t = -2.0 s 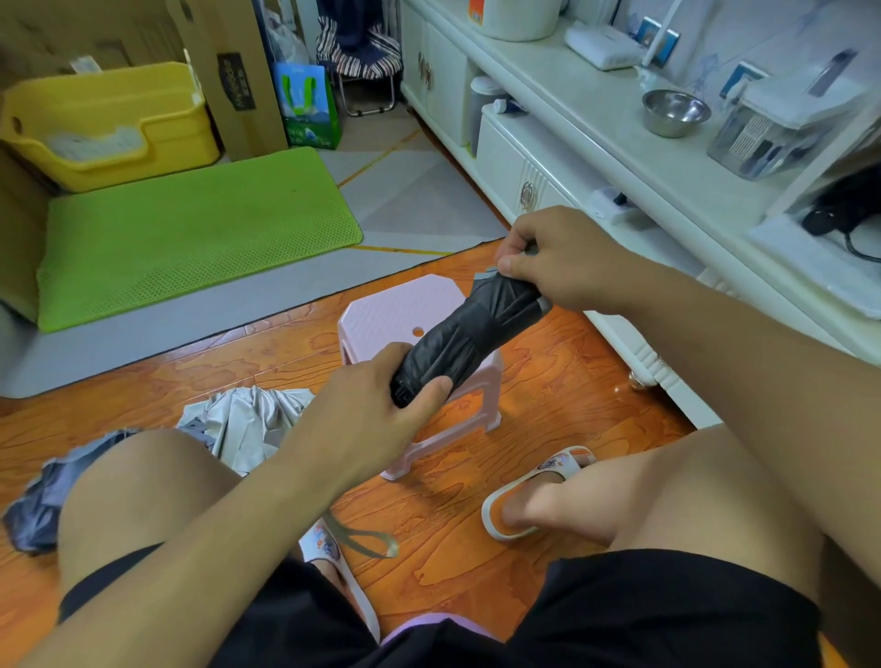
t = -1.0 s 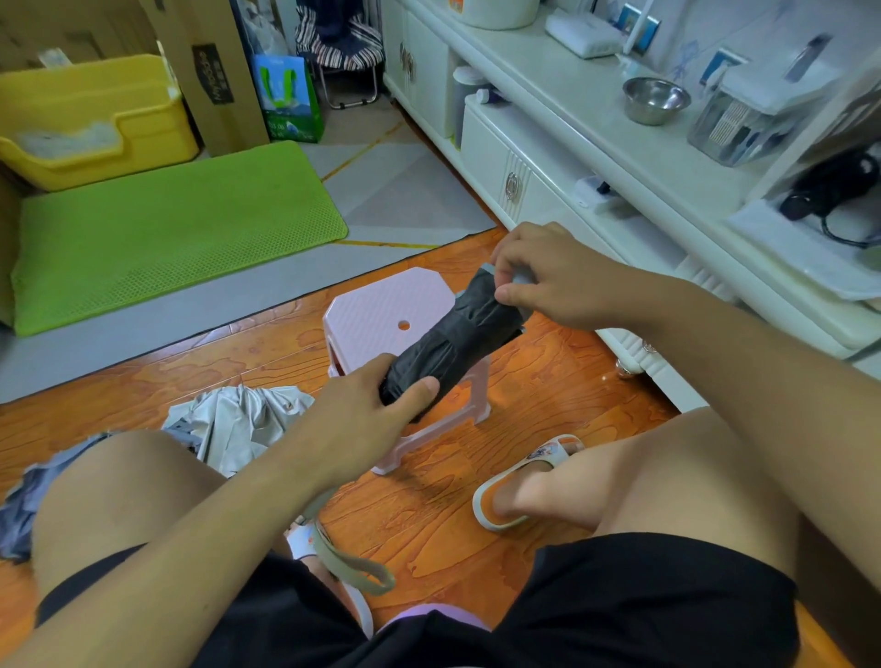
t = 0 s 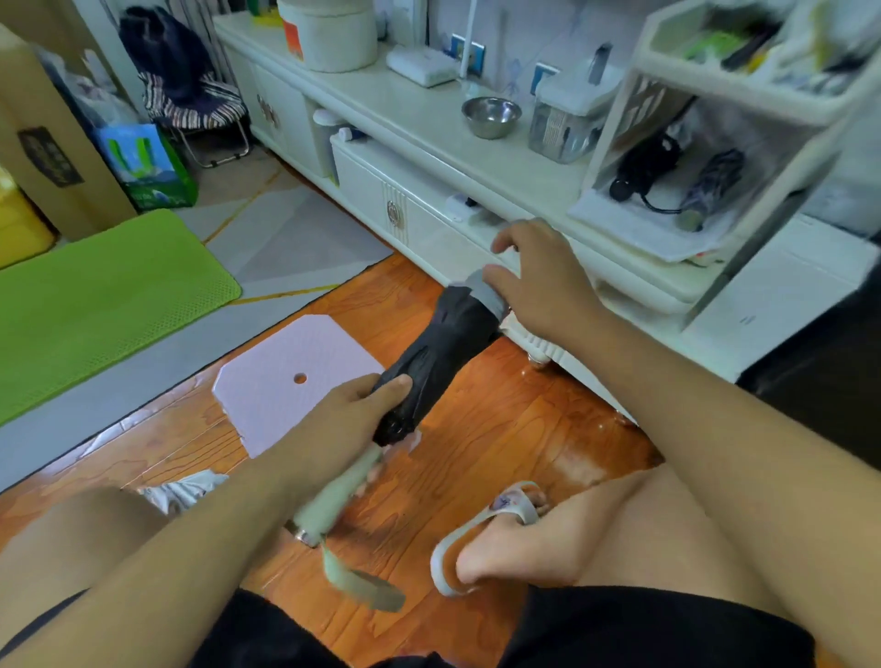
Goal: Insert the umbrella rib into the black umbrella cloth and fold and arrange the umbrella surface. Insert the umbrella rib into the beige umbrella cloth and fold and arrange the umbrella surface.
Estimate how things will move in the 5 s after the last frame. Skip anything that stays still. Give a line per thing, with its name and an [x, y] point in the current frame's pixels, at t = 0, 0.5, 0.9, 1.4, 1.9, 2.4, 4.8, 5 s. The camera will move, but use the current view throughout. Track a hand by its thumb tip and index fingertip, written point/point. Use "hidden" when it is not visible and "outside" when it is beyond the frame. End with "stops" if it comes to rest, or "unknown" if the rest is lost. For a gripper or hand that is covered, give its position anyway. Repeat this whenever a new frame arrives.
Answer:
black folded umbrella with cream handle: [427, 365] [667, 273] [673, 200] [697, 153] [699, 167] [679, 174] stops
beige umbrella with black lining: [183, 492] [183, 492] [183, 492] [183, 492] [183, 492] [183, 492] [167, 660] [193, 643]
left hand: [409, 373]/[411, 406] [646, 352]/[616, 293] [633, 267]/[621, 290] [676, 188]/[651, 193] [673, 219]/[664, 178] [364, 311]/[373, 321] [163, 546]/[172, 546] [122, 556]/[157, 531]
right hand: [488, 263]/[494, 251] [633, 261]/[628, 270] [634, 196]/[636, 212] [701, 205]/[705, 189] [684, 227]/[681, 213] [401, 283]/[389, 286] outside [77, 427]/[92, 398]

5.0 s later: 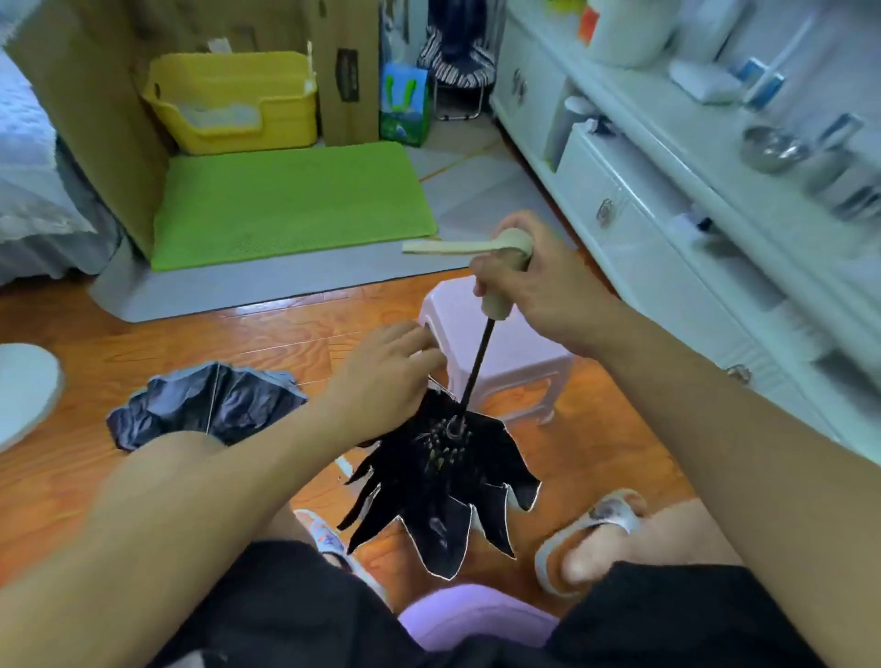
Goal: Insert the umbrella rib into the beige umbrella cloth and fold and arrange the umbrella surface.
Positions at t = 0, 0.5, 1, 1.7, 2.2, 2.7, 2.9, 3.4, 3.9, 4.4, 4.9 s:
beige umbrella with black lining: [446, 452] [595, 410] [662, 478] [640, 454] [631, 441] [594, 451] [589, 445] [593, 446] [646, 449] [768, 274] [516, 296]
left hand: [410, 371]/[432, 366] [449, 375]/[465, 359] [587, 365]/[599, 361] [666, 413]/[660, 424] [568, 458]/[557, 410] [534, 429]/[536, 437] [526, 431]/[532, 441] [526, 428]/[524, 434] [591, 419]/[587, 426] [682, 176]/[707, 165] [428, 325]/[422, 315]
right hand: [474, 263]/[494, 247] [624, 275]/[647, 260] [786, 328]/[788, 363] [729, 337]/[695, 369] [725, 387]/[687, 410] [641, 415]/[619, 431] [636, 414]/[615, 432] [635, 405]/[635, 415] [688, 443]/[714, 464] outside/[879, 296] [544, 363]/[538, 357]

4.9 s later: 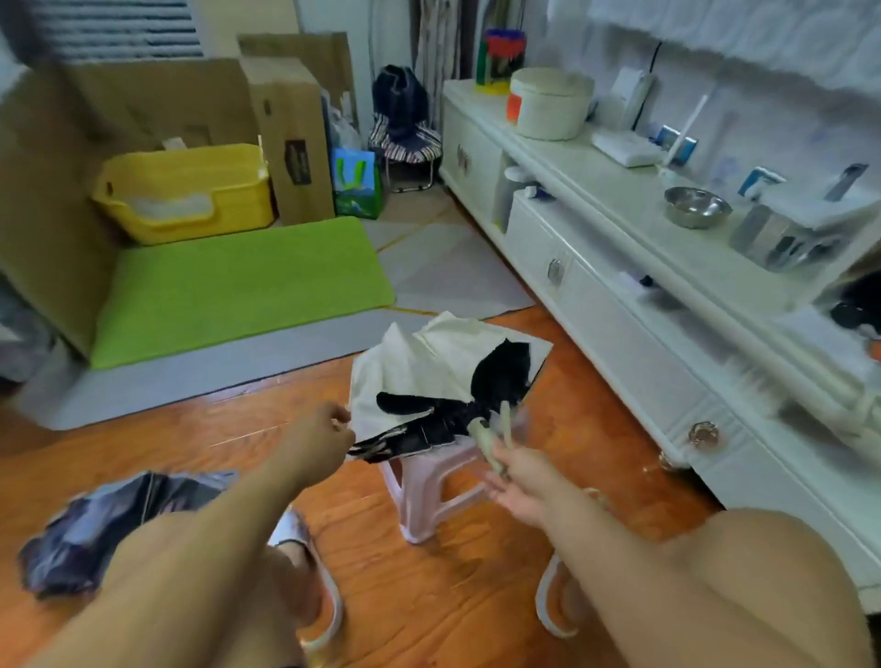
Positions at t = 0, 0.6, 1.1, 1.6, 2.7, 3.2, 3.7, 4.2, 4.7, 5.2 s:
beige umbrella with black lining: [447, 386] [437, 379] [445, 382] [438, 384] [429, 388] [432, 371] [431, 372] [435, 379] [427, 382] [430, 385]
left hand: [352, 431]/[349, 417] [377, 404]/[367, 393] [380, 400]/[362, 367] [340, 420]/[345, 429] [394, 360]/[391, 358] [397, 339]/[388, 341] [388, 321]/[392, 320] [373, 349]/[368, 349] [372, 342]/[365, 346] [362, 362]/[366, 364]
right hand: [487, 454]/[483, 446] [507, 375]/[510, 357] [474, 460]/[507, 439] [489, 461]/[499, 462] [430, 321]/[438, 324] [452, 295]/[452, 293] [448, 328]/[454, 298] [471, 319]/[473, 326] [429, 324]/[434, 293] [427, 303]/[427, 314]

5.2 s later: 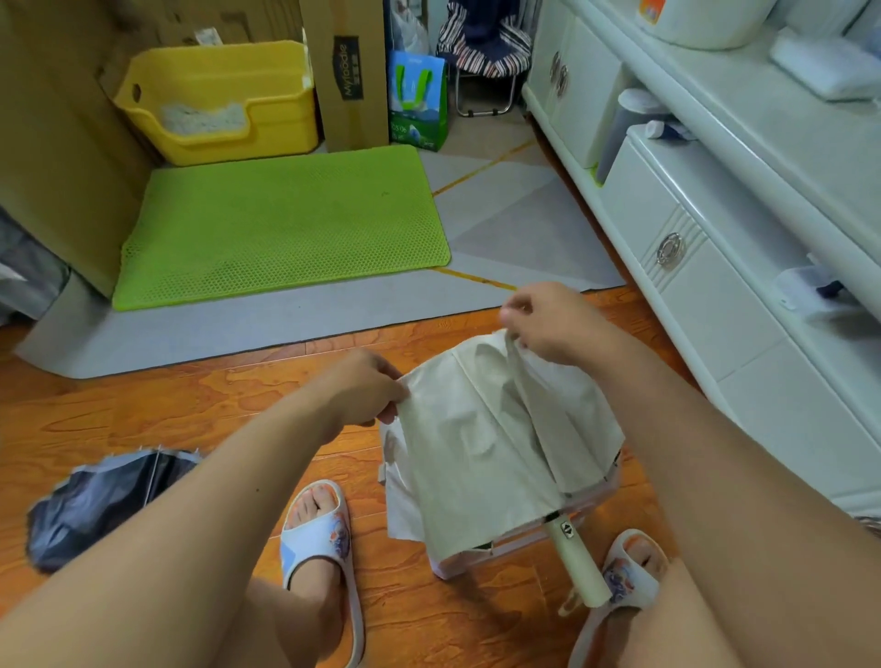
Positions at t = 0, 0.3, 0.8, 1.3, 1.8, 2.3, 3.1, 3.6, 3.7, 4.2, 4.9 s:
beige umbrella with black lining: [496, 441] [491, 437] [492, 444] [650, 365] [548, 349] [567, 380] [567, 379] [576, 371] [564, 368] [589, 387] [602, 398]
left hand: [400, 390]/[405, 394] [390, 391]/[398, 397] [396, 393]/[402, 390] [442, 259]/[442, 264] [380, 262]/[383, 267] [421, 403]/[463, 340] [413, 381]/[421, 377] [398, 347]/[403, 354] [374, 322]/[386, 330] [449, 395]/[496, 341] [490, 373]/[507, 372]
right hand: [505, 312]/[503, 328] [478, 343]/[468, 346] [486, 347]/[482, 346] [670, 230]/[755, 199] [578, 264]/[582, 225] [577, 283]/[610, 266] [621, 278]/[654, 272] [633, 285]/[612, 246] [633, 281]/[620, 242] [621, 280]/[618, 246] [620, 298]/[612, 261]

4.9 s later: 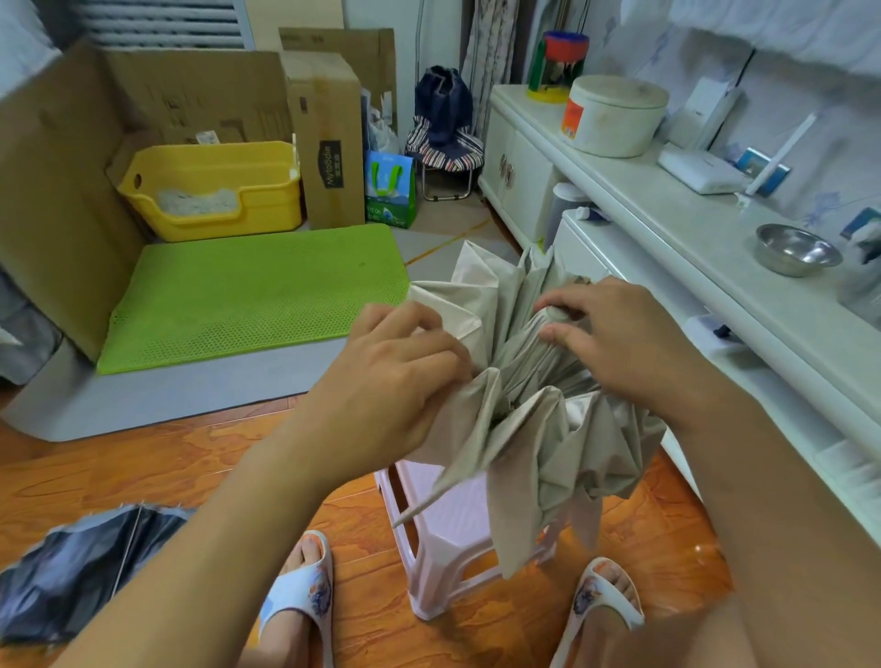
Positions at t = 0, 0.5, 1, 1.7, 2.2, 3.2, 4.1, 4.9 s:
beige umbrella with black lining: [530, 393] [515, 401] [513, 395] [518, 401] [508, 391] [510, 390] [523, 405] [514, 408]
left hand: [452, 374]/[464, 374] [400, 421]/[427, 366] [420, 397]/[396, 373] [455, 363]/[448, 351] [407, 348]/[422, 311] [394, 347]/[395, 327] [411, 383]/[413, 357] [384, 336]/[388, 298]
right hand: [538, 327]/[533, 303] [558, 319]/[552, 300] [547, 318]/[543, 303] [477, 359]/[491, 353] [493, 349]/[501, 374] [541, 335]/[521, 323] [542, 346]/[521, 328] [537, 342]/[518, 322]

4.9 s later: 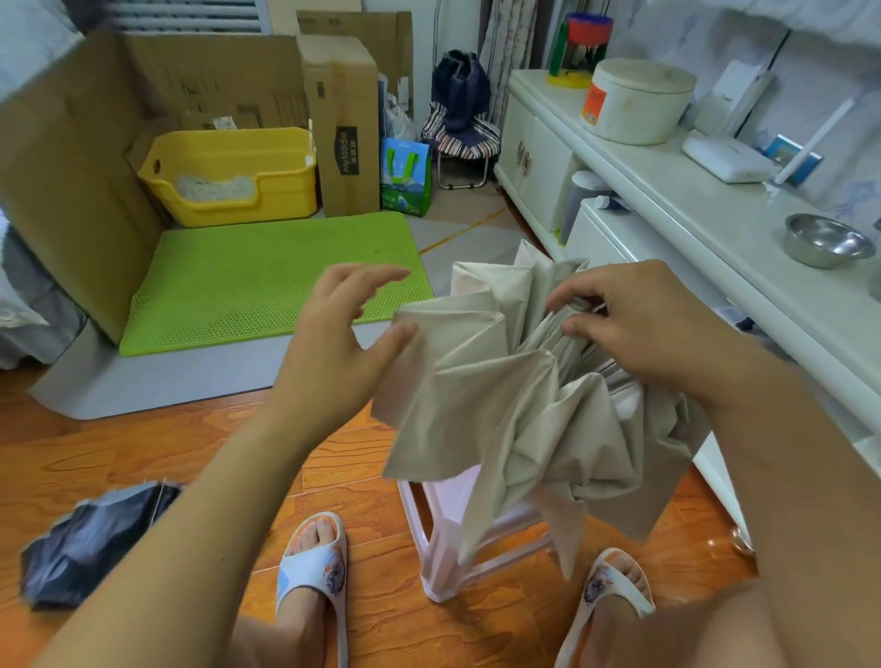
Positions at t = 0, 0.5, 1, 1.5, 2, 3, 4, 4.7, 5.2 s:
beige umbrella with black lining: [537, 393] [545, 396] [545, 392] [551, 401] [550, 408] [578, 463] [569, 480] [575, 479] [567, 472]
left hand: [408, 318]/[414, 280] [424, 369]/[432, 355] [405, 326]/[416, 286] [505, 411]/[518, 322] [450, 404]/[429, 411] [410, 424]/[420, 418] [509, 417]/[517, 415] [514, 397]/[478, 374] [439, 373]/[478, 362]
right hand: [561, 327]/[543, 307] [558, 332]/[539, 307] [570, 331]/[549, 308] [555, 337]/[532, 314] [600, 329]/[578, 304] [625, 371]/[602, 352] [544, 380]/[535, 364] [548, 366]/[567, 370] [585, 383]/[584, 367]

